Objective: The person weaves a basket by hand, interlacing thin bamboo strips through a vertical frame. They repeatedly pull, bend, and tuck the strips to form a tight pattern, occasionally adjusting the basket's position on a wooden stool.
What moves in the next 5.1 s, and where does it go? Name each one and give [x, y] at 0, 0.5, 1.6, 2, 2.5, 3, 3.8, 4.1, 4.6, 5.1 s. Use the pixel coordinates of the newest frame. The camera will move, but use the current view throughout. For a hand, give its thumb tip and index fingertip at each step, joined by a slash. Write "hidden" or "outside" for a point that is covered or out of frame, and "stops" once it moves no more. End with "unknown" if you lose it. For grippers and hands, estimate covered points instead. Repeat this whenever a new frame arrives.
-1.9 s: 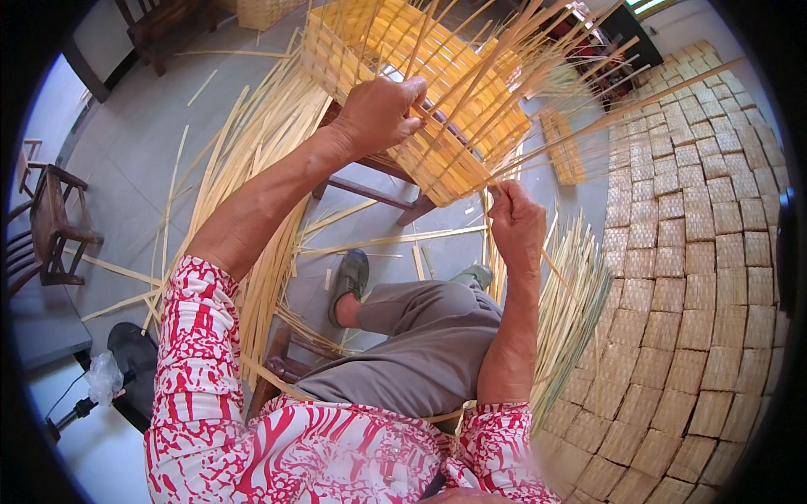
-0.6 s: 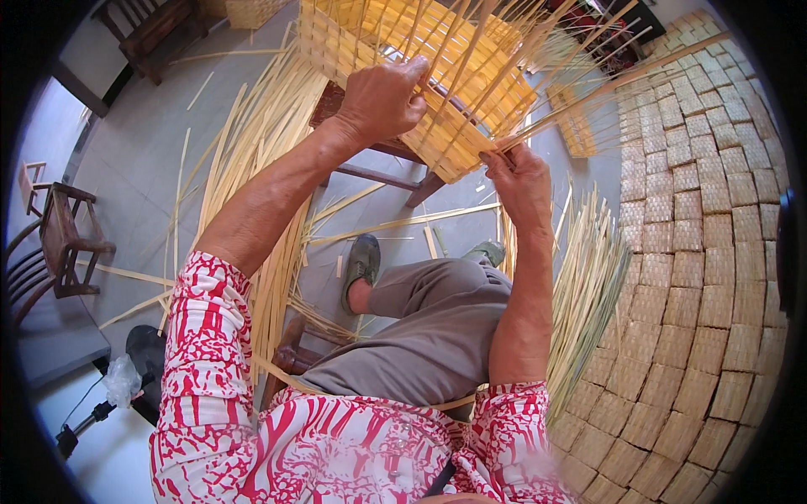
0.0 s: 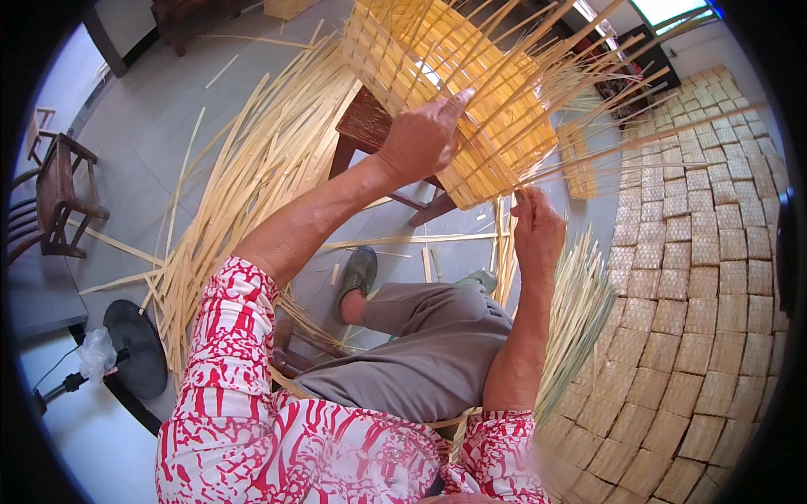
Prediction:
partly woven yellow bamboo basket: [451, 94] [457, 95] [467, 109] [471, 101] [478, 98] [465, 99] [463, 104] [455, 98] [472, 111] [491, 153]
long thin bamboo weaving strip: [523, 189] [527, 194] [526, 193] [560, 279] [561, 280] [562, 280] [563, 285] [562, 282] [559, 278] [553, 269]
left hand: [455, 128]/[468, 94] [447, 88]/[446, 80] [470, 177]/[483, 170] [504, 133]/[504, 120] [517, 145]/[515, 139] [492, 113]/[491, 106] [503, 121]/[501, 114] [491, 200]/[500, 192] [493, 185]/[501, 179] [467, 214]/[475, 208]
right hand: [523, 195]/[524, 201] [521, 200]/[520, 201] [528, 198]/[522, 191] [515, 193]/[513, 190] [511, 196]/[510, 193] [517, 196]/[514, 194] [518, 200]/[514, 197] [520, 199]/[516, 199] [510, 201]/[511, 195] [486, 217]/[500, 223]

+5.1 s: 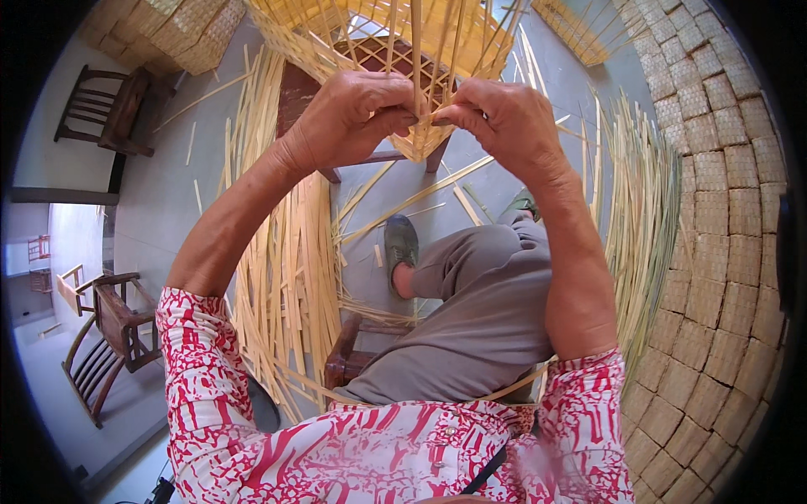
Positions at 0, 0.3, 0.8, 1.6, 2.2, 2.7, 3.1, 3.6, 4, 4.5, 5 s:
partly woven yellow bamboo basket: [393, 44] [396, 62] [393, 20] outside outside outside outside outside [388, 7] [393, 3] outside
long thin bamboo weaving strip: [567, 131] [556, 115] [562, 94] [578, 126] [557, 197] [529, 155] [573, 45] [527, 46] [571, 51] [555, 55] [571, 79]
left hand: [415, 123]/[419, 111] [411, 144]/[417, 124] [397, 107]/[391, 88] [395, 65]/[387, 61] [403, 52]/[391, 53] [398, 47]/[386, 50] [391, 41]/[383, 46] [389, 55]/[381, 55] [338, 61]/[334, 42] [392, 67]/[400, 49] [413, 49]/[403, 42]
right hand: [441, 114]/[470, 112] [427, 126]/[459, 116] [418, 92]/[443, 86] [469, 12]/[453, 18] [415, 4]/[408, 35] outside/[418, 11] [484, 18]/[435, 14] [451, 52]/[460, 55] [488, 37]/[488, 40] [479, 41]/[481, 44] [485, 36]/[474, 26]

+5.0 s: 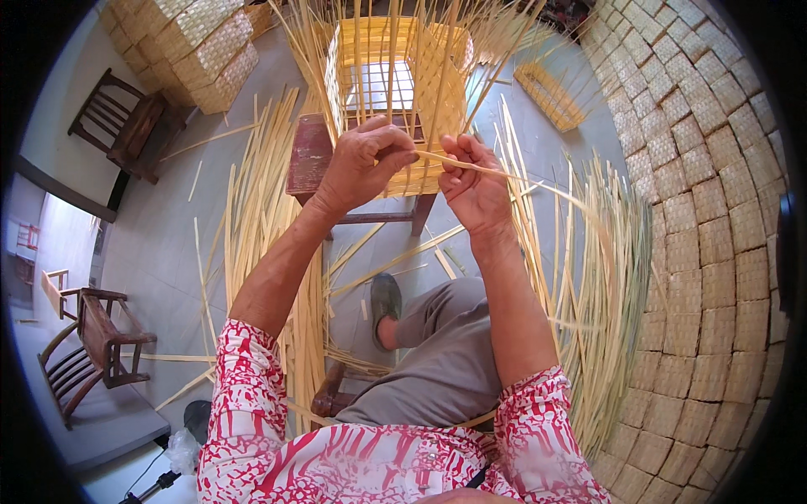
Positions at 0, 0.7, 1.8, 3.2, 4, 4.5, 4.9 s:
partly woven yellow bamboo basket: [397, 94] [400, 90] [402, 100] [382, 128] [395, 121] [397, 140] [382, 159]
long thin bamboo weaving strip: [530, 183] [526, 240] [532, 185] [418, 174] [397, 179] [378, 201] [372, 206]
left hand: [412, 156]/[406, 149] [415, 153]/[407, 146] [397, 129]/[404, 126] [400, 169]/[405, 155] [383, 180]/[385, 173] [361, 206]/[364, 206] [358, 211]/[368, 209]
right hand: [468, 146]/[461, 136] [476, 117]/[468, 125] [516, 131]/[493, 121] [422, 176]/[423, 174] [405, 181]/[423, 182] [382, 201]/[406, 197] [387, 204]/[402, 196]

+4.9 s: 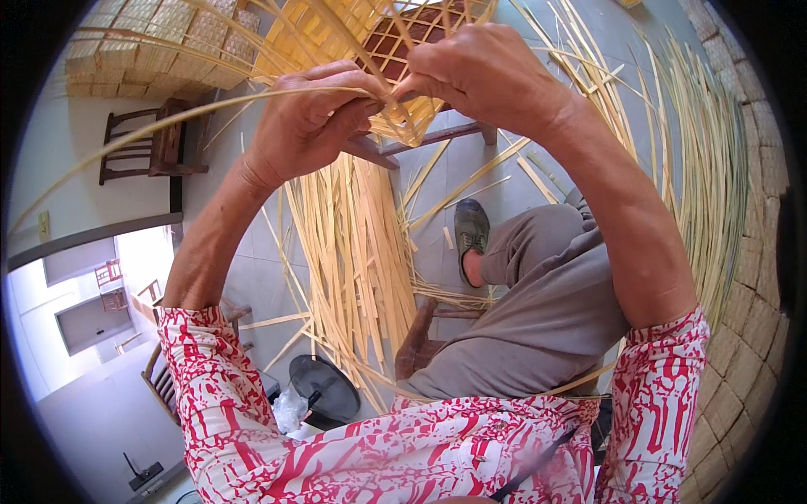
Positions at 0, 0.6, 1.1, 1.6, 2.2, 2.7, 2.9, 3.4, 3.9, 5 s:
partly woven yellow bamboo basket: [378, 38] outside outside outside outside outside outside outside outside outside
long thin bamboo weaving strip: [388, 98] [407, 64] [423, 46] [541, 44] [544, 42] [567, 45] [583, 41] [571, 44] [582, 53] [595, 72]
left hand: [370, 109]/[380, 101] [380, 79]/[380, 64] [381, 124]/[387, 84] unknown
right hand: [410, 91]/[430, 79] [413, 63]/[449, 59] [415, 52]/[441, 51] [417, 53]/[438, 51] [419, 54]/[430, 45] [431, 37]/[436, 19] [439, 29]/[441, 7] [431, 26]/[435, 15] [439, 21]/[441, 17] [438, 23]/[443, 23]

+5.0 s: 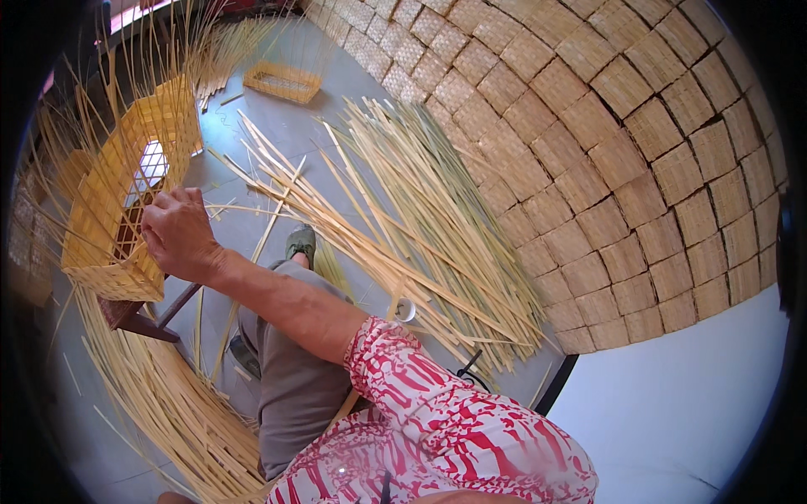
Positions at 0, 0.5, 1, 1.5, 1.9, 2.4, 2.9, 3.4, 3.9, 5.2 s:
partly woven yellow bamboo basket: [132, 186] [125, 204] [112, 222] [106, 226] [112, 213] [113, 202] [107, 202] [119, 197] [122, 188] [124, 243]
long thin bamboo weaving strip: [246, 210] [238, 210] [196, 199] [151, 238] [182, 219] [211, 181] [248, 243] [259, 266] [266, 245] [171, 222]
left hand: outside/[223, 499] outside unknown
right hand: [151, 233]/[153, 232] [156, 228]/[157, 226] [154, 233]/[156, 229] [152, 253]/[154, 253] [184, 223]/[176, 214] [195, 169]/[183, 182] [135, 211]/[123, 200] [157, 181]/[150, 185] [213, 158]/[199, 170] [181, 207]/[175, 206]

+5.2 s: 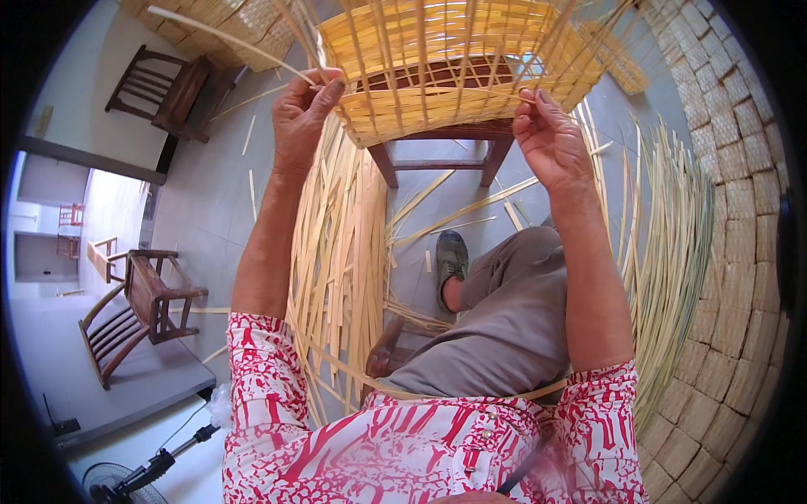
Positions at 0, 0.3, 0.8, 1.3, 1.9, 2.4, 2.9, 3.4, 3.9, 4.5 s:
partly woven yellow bamboo basket: [454, 69] [443, 68] [442, 58] [451, 62] [464, 54] [464, 42] [462, 38] [469, 38] [469, 40] [432, 50]
long thin bamboo weaving strip: [530, 98] [618, 121] [613, 129] [605, 113] [624, 125] [563, 97] [680, 68] [688, 58] [549, 64] [629, 137]
left hand: [342, 85]/[342, 80] [342, 84]/[339, 80] [365, 96]/[360, 81] [361, 97]/[360, 97] [446, 114]/[463, 93] [473, 80]/[469, 75] [466, 65]/[461, 63] [472, 61]/[465, 58] [463, 64]/[467, 62] [387, 99]/[384, 79]
right hand: [540, 94]/[532, 87] [542, 91]/[535, 88] [541, 92]/[535, 90] [540, 82]/[531, 81] [533, 84]/[531, 85] [500, 102]/[495, 52] [497, 99]/[476, 71] [495, 93]/[479, 75] [520, 97]/[516, 73] [534, 81]/[527, 88]

